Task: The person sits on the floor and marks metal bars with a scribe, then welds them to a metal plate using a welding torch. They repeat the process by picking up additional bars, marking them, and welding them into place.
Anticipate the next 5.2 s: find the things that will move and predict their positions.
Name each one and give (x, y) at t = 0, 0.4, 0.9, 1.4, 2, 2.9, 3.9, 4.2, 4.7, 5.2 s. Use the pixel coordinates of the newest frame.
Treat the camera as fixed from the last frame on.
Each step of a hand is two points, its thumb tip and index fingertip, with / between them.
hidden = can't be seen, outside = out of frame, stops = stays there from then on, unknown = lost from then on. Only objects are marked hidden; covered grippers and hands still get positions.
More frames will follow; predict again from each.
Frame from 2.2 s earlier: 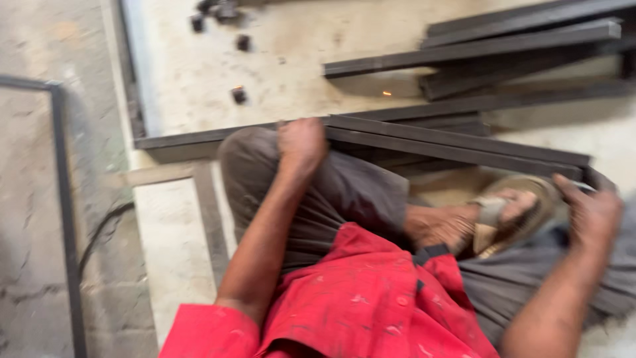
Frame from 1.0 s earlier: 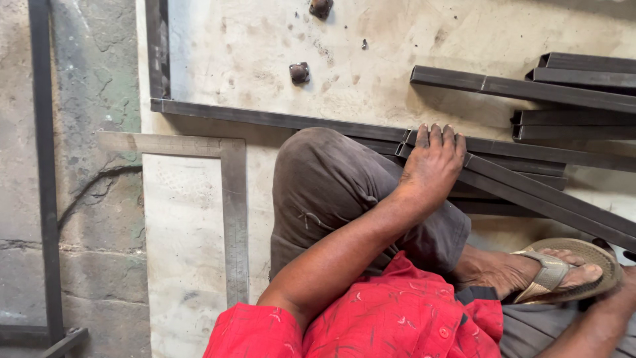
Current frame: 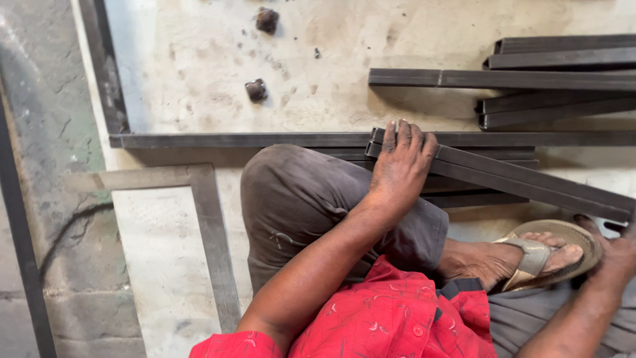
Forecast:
dark square steel tube: (507, 170) (508, 170) (499, 151) (485, 143) (495, 151) (521, 160) (516, 160) (518, 159) stops
dark square steel tube: (500, 183) (503, 184) (496, 165) (484, 155) (492, 164) (517, 173) (512, 172) (514, 171) stops
small white marking chalk: hidden hidden hidden hidden (516, 169) (445, 158) (439, 165) (442, 158) (439, 167) (470, 155)
left hand: (418, 161)/(425, 128) (421, 158)/(426, 128) (422, 153)/(425, 128) (422, 147)/(421, 127) (422, 154)/(427, 132) (414, 171)/(417, 125) (411, 171)/(413, 128) (412, 169)/(415, 127) stops
right hand: (577, 218)/(608, 207) (585, 214)/(598, 217) (575, 214)/(585, 217) (561, 200)/(568, 203) (516, 174)/(522, 172) (442, 161)/(456, 165) (436, 167)/(450, 169) (440, 162)/(454, 164) (434, 169)/(449, 170) (471, 158)/(475, 152)

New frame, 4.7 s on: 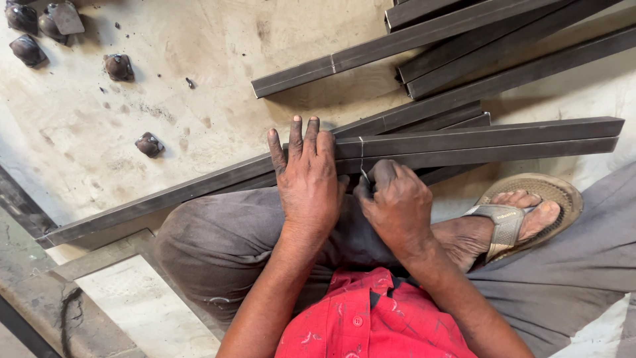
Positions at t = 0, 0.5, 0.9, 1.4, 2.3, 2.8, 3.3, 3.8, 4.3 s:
small white marking chalk: (365, 174) (390, 159) (393, 171) (379, 170) (381, 173) (383, 175) (369, 172) (370, 168) (366, 176)
left hand: (342, 180)/(325, 133) (343, 175)/(326, 130) (337, 183)/(314, 133) (332, 175)/(310, 134) (330, 173)/(307, 139) (327, 174)/(306, 143) (328, 180)/(304, 144) stops
right hand: (361, 177)/(377, 176) (393, 161)/(395, 154) (396, 176)/(399, 164) (382, 172)/(386, 165) (379, 192)/(370, 185) (384, 179)/(388, 172) (372, 174)/(376, 168) (372, 172)/(374, 164) (370, 178)/(372, 170)

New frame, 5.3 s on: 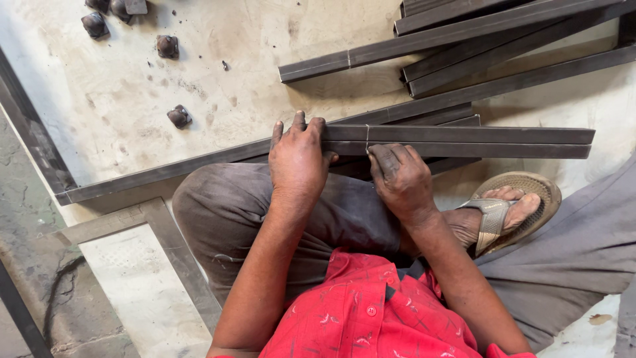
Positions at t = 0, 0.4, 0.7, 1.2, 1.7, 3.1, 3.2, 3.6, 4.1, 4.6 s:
left hand: (335, 159)/(317, 122) (333, 158)/(317, 123) (333, 159)/(317, 125) (331, 158)/(316, 126) (332, 161)/(318, 129) (330, 159)/(315, 122) (330, 158)/(314, 122) (330, 159)/(314, 123) (336, 152)/(298, 125) (323, 167)/(298, 149)
right hand: (372, 156)/(374, 148) (370, 154)/(372, 146) (369, 163)/(371, 154) (370, 154)/(371, 146) (374, 155)/(376, 148) (369, 147)/(372, 141) (367, 146)/(371, 140) (365, 167)/(365, 155) (441, 148)/(441, 139) (420, 154)/(425, 135)

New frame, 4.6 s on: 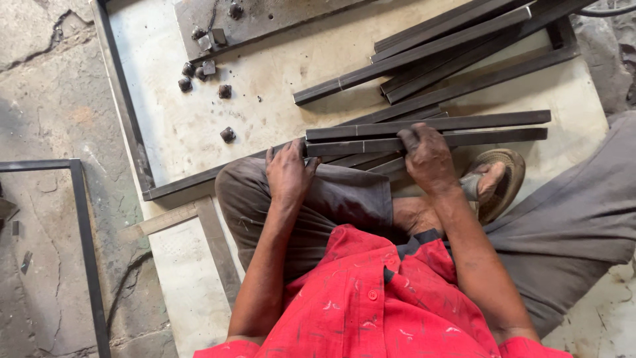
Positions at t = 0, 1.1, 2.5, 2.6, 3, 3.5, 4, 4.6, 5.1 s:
dark square steel tube: (427, 141) (436, 236) stops
small white marking chalk: hidden (407, 216) (386, 212) (387, 213) (387, 216) (381, 218) (386, 212) (386, 214) (390, 210)
left hand: (322, 158)/(301, 142) (335, 182)/(346, 173) (336, 176)/(347, 178) (337, 176)/(347, 178) (339, 180)/(350, 178) (335, 182)/(345, 178) (336, 181)/(345, 178) stops
right hand: (404, 147)/(406, 128) (416, 223)/(419, 211) (388, 221)/(392, 213) (387, 223)/(392, 214) (388, 227)/(391, 218) (386, 231)/(388, 220) (386, 227)/(388, 216) (387, 229)/(388, 218) (393, 220)/(396, 210)

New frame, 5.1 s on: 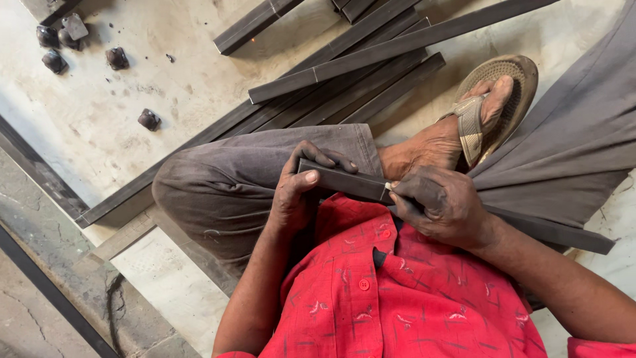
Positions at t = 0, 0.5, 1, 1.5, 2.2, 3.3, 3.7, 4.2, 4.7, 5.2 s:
dark square steel tube: (452, 207) (451, 207) (449, 205) (450, 196) (450, 195) (454, 190) stops
small white marking chalk: (389, 186) (385, 197) (387, 193) (410, 171) (388, 177) (385, 176) (386, 178) (387, 179) (385, 182) (383, 184)
left hand: (315, 174)/(325, 162) (315, 173)/(324, 161) (314, 171)/(322, 157) (323, 179)/(318, 134) (321, 175)/(317, 145) (327, 168)/(320, 159) (327, 171)/(321, 161) (328, 170)/(321, 161) (329, 167)/(322, 159) (331, 163)/(323, 158)
right hand: (395, 197)/(397, 187) (393, 210)/(392, 201) (393, 210)/(392, 199) (415, 178)/(423, 171) (396, 189)/(398, 179) (391, 190)/(393, 181) (392, 192)/(393, 182) (394, 195)/(392, 185) (394, 196)/(390, 187) (394, 202)/(386, 191)

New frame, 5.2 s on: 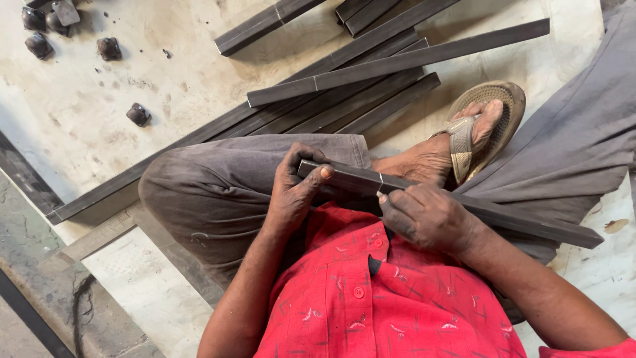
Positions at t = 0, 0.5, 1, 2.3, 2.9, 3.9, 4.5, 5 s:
small white marking chalk: (380, 194) (380, 194) (382, 190) (384, 174) stops
right hand: (389, 212)/(383, 202) (390, 212)/(383, 200) (391, 210)/(385, 201) (390, 180)/(395, 175) stops

